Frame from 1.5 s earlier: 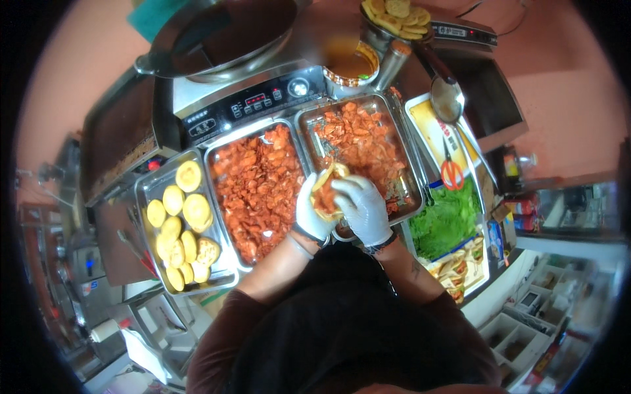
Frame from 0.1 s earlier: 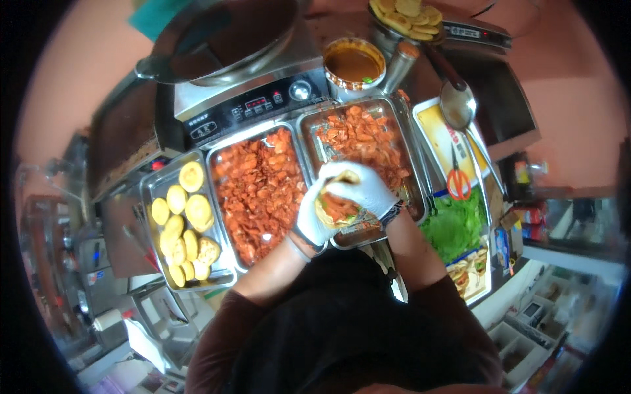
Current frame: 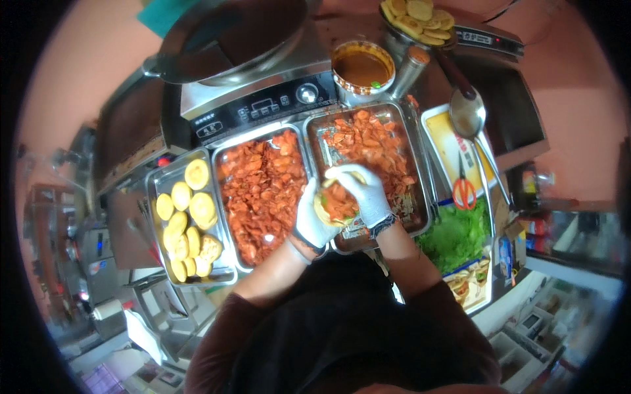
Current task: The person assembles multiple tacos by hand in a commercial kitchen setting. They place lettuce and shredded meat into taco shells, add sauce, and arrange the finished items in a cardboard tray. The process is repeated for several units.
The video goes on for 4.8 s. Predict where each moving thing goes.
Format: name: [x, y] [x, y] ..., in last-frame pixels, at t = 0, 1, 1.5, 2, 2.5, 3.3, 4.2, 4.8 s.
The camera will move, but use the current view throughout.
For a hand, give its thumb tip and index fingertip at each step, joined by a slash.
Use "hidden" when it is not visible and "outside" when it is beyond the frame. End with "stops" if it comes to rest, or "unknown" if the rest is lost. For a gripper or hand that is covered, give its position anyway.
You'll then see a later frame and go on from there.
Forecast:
meat-filled yellow bun: [337, 201] [350, 221] [423, 279] [449, 311] [451, 331] [424, 322] [417, 312] [425, 304]
brown paper sleeve: hidden hidden [480, 304] [480, 304] [470, 289] [418, 298] [419, 302] [428, 297]
left hand: [318, 177]/[345, 174] [361, 199]/[372, 204] [441, 268]/[444, 282] [464, 295]/[460, 305] [469, 289]/[471, 287] [410, 294]/[412, 295] [412, 300]/[415, 301] [416, 305]/[417, 300]
right hand: [336, 182]/[330, 171] [354, 219]/[359, 201] [412, 285]/[444, 272] [452, 317]/[459, 309] [457, 337]/[455, 329] [435, 330]/[430, 319] [424, 313]/[425, 310] [426, 307]/[434, 307]

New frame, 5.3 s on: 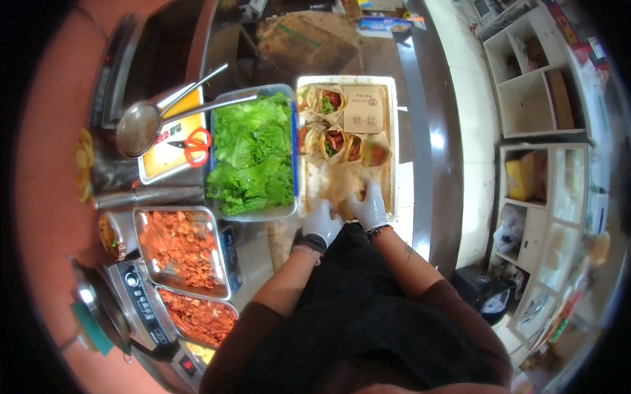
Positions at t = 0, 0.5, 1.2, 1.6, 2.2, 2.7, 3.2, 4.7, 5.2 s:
meat-filled yellow bun: [345, 200] [340, 187] [327, 186] [319, 190] [316, 187] [316, 185] hidden hidden hidden
brown paper sleeve: [341, 187] [335, 183] [330, 182] [322, 184] [317, 184] [320, 190] hidden hidden hidden
left hand: [337, 212]/[331, 210] [325, 204]/[324, 195] [332, 192]/[315, 182] [330, 196]/[313, 184] [322, 206]/[299, 189] [272, 280]/[255, 271] [215, 316]/[204, 310] [201, 345]/[201, 343] [205, 342]/[204, 340]
right hand: [347, 194]/[359, 177] [336, 190]/[346, 173] [339, 191]/[345, 184] [336, 192]/[338, 191] [324, 179]/[324, 180] [321, 177]/[320, 176] [331, 172]/[334, 161] [198, 339]/[193, 336] [198, 334]/[196, 333]

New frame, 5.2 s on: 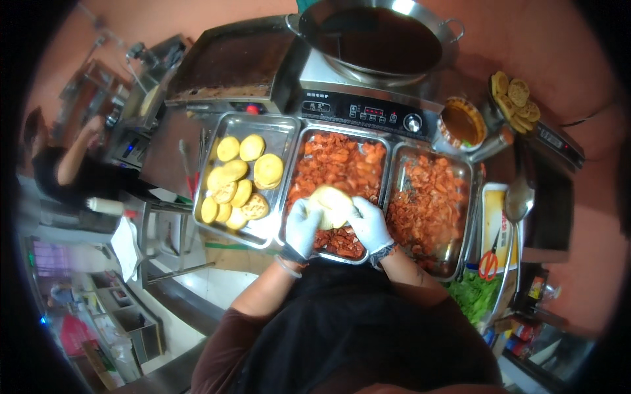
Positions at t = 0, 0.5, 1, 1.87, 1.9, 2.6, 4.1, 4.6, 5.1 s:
split yellow bun: [330, 207] [328, 218] [345, 210] [367, 186] [372, 185] [415, 155] [368, 184] [372, 196] [394, 212]
green-handled sauce brush: hidden hidden hidden [465, 143] [466, 144] [485, 184] [470, 143] stops
green lettuce leaf: hidden hidden hidden hidden hidden hidden hidden [446, 302] [467, 282]
left hand: [323, 209]/[321, 202] [302, 190]/[335, 186] [330, 182]/[346, 180] [354, 161]/[375, 168] [359, 159]/[378, 166] [403, 135]/[419, 137] [358, 164]/[374, 168] [367, 174]/[382, 184] [394, 190]/[407, 200]
right hand: [341, 213]/[341, 205] [338, 218]/[335, 205] [352, 206]/[352, 188] [465, 151]/[475, 135] [465, 149]/[472, 134] [494, 194]/[495, 185] [493, 256]/[496, 250] [445, 305]/[451, 303] [471, 286]/[471, 284]

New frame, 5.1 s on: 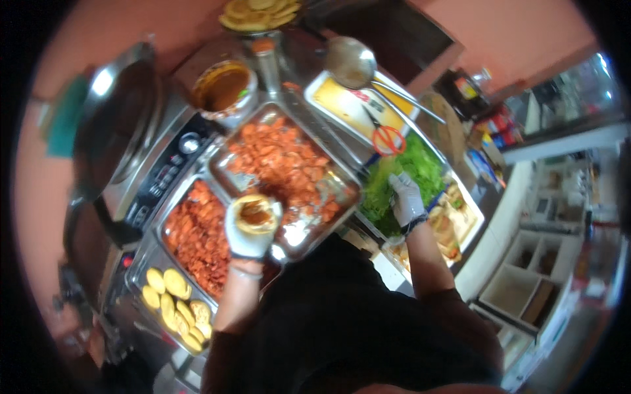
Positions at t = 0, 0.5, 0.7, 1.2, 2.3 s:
split yellow bun: [254, 215] [252, 221] [264, 213] [267, 210] [237, 229]
green lettuce leaf: [386, 177] [426, 175] [378, 176] [267, 211] [237, 228]
left hand: [234, 203]/[252, 195] [228, 210]/[247, 204] [239, 203]/[260, 196] [242, 199]/[263, 190] [214, 223]/[230, 211]
right hand: [393, 176]/[392, 174] [424, 175]/[426, 180] [388, 169]/[388, 162] [287, 213]/[271, 207] [305, 214]/[298, 178]

